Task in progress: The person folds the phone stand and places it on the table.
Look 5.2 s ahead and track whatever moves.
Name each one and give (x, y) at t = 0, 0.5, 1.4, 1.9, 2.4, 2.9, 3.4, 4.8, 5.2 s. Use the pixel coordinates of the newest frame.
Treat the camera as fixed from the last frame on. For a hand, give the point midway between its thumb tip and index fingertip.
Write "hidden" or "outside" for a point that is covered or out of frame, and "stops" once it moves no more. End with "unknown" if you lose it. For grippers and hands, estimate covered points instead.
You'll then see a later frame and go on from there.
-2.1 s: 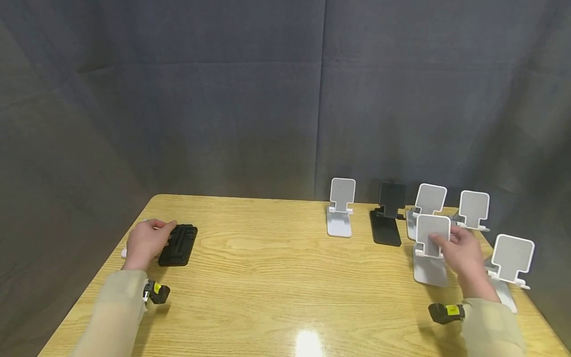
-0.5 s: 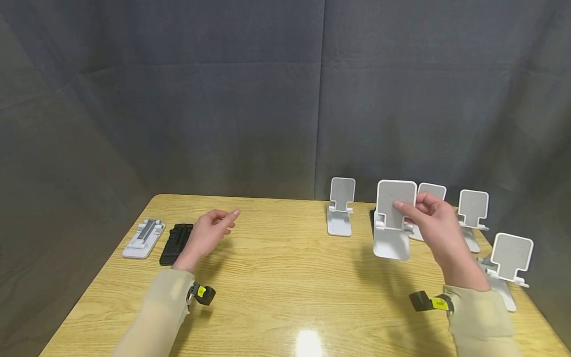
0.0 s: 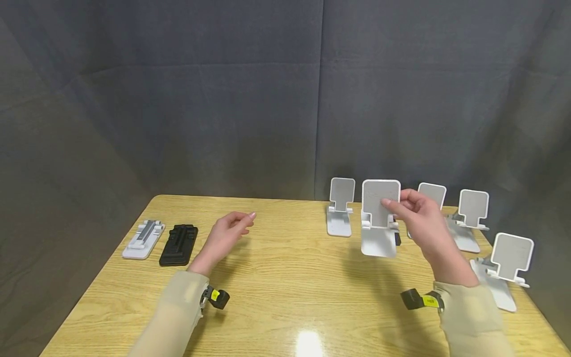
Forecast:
white folding phone stand: (380, 218) (360, 215) (325, 218) (314, 220) (308, 221) (307, 222) (309, 223) (318, 226) (318, 225)
left hand: (256, 214) (270, 216) (297, 228) (308, 233) (314, 233) (316, 238) (316, 239) (322, 244) (323, 245)
right hand: (382, 201) (364, 198) (330, 199) (321, 201) (315, 202) stops

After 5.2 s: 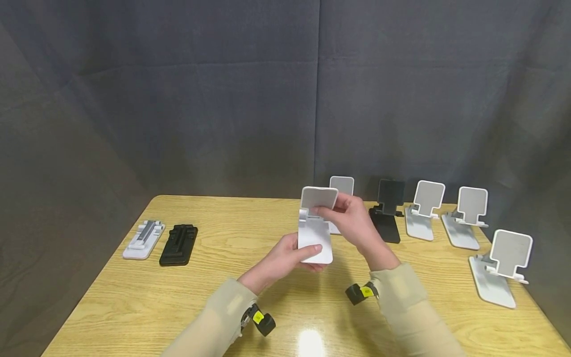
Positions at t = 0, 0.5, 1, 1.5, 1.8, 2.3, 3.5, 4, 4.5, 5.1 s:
white folding phone stand: (317, 224) (314, 227) (316, 228) (316, 227) (315, 226) (311, 225) (303, 223) (303, 222) (300, 220) (297, 220)
left hand: (322, 244) (320, 245) (321, 245) (320, 243) (319, 240) (316, 233) (299, 210) (299, 213) (299, 218) (296, 217)
right hand: (315, 204) (325, 187) (325, 188) (328, 188) (328, 188) (321, 196) (313, 207) (311, 210) (307, 215) (308, 216)

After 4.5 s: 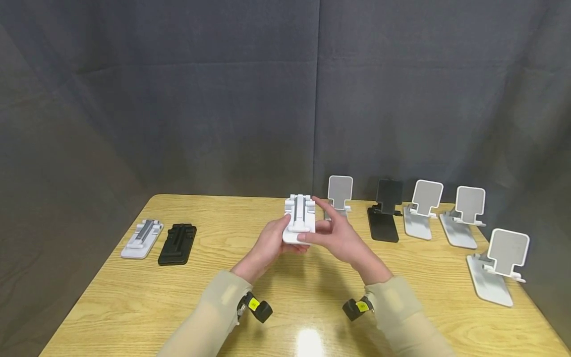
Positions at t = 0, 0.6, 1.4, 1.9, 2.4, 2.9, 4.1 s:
white folding phone stand: (300, 219) (297, 220) (254, 223) (235, 231) (225, 240) (218, 242) (215, 243)
left hand: (299, 217) (296, 216) (254, 221) (238, 229) (227, 238) (216, 239) (212, 245)
right hand: (307, 214) (307, 215) (340, 207) (386, 198) (435, 191) (485, 195) (505, 241)

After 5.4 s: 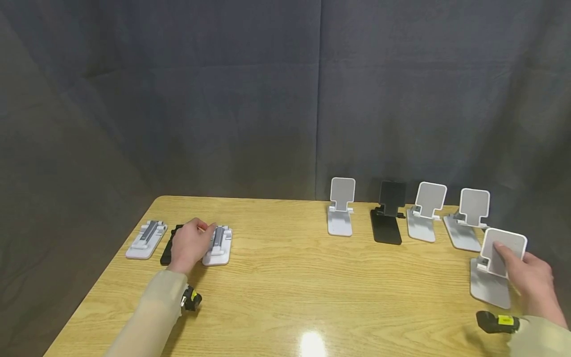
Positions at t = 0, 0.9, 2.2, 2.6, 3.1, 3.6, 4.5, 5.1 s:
white folding phone stand: (496, 267) (476, 241) (420, 212) (396, 208) (356, 212) (327, 219) (320, 221) (320, 220)
left hand: (217, 224) (231, 219) (273, 218) (295, 226) (312, 236) (321, 236) stops
right hand: (495, 246) (482, 221) (424, 192) (399, 188) (356, 193) (329, 200) (325, 204) (320, 208)

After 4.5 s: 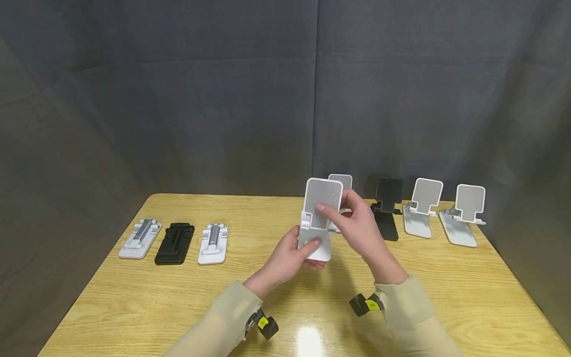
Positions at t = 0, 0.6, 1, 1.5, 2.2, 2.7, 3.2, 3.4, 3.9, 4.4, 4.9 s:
white folding phone stand: (319, 220) (319, 219) (320, 220) (321, 225) (320, 226) (318, 226) (317, 226) (316, 225) (312, 225) stops
left hand: (318, 233) (319, 233) (321, 234) (321, 237) (320, 236) (318, 234) (317, 232) (316, 231) (313, 229) (306, 220) (302, 218)
right hand: (323, 201) (317, 206) (319, 205) (321, 204) (332, 183) (331, 186) (330, 191) (329, 191) (326, 197) (322, 204) (320, 206)

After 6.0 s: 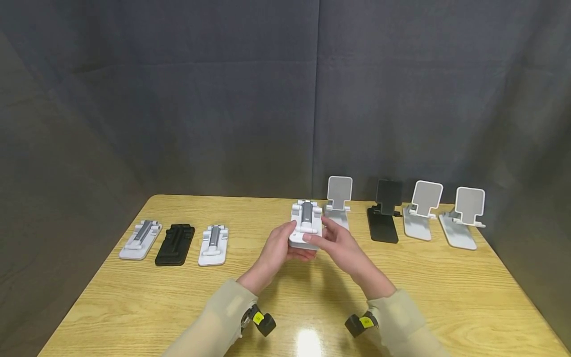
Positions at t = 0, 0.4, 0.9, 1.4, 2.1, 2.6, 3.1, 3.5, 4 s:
white folding phone stand: (306, 225) (305, 225) (303, 226) (284, 227) (259, 241) (252, 244) stops
left hand: (302, 223) (302, 227) (299, 228) (282, 228) (258, 240) (251, 242) (246, 244) (242, 247) (242, 252)
right hand: (308, 224) (309, 227) (307, 229) (322, 221) (343, 205) (347, 198) (348, 196) (348, 196) (343, 197)

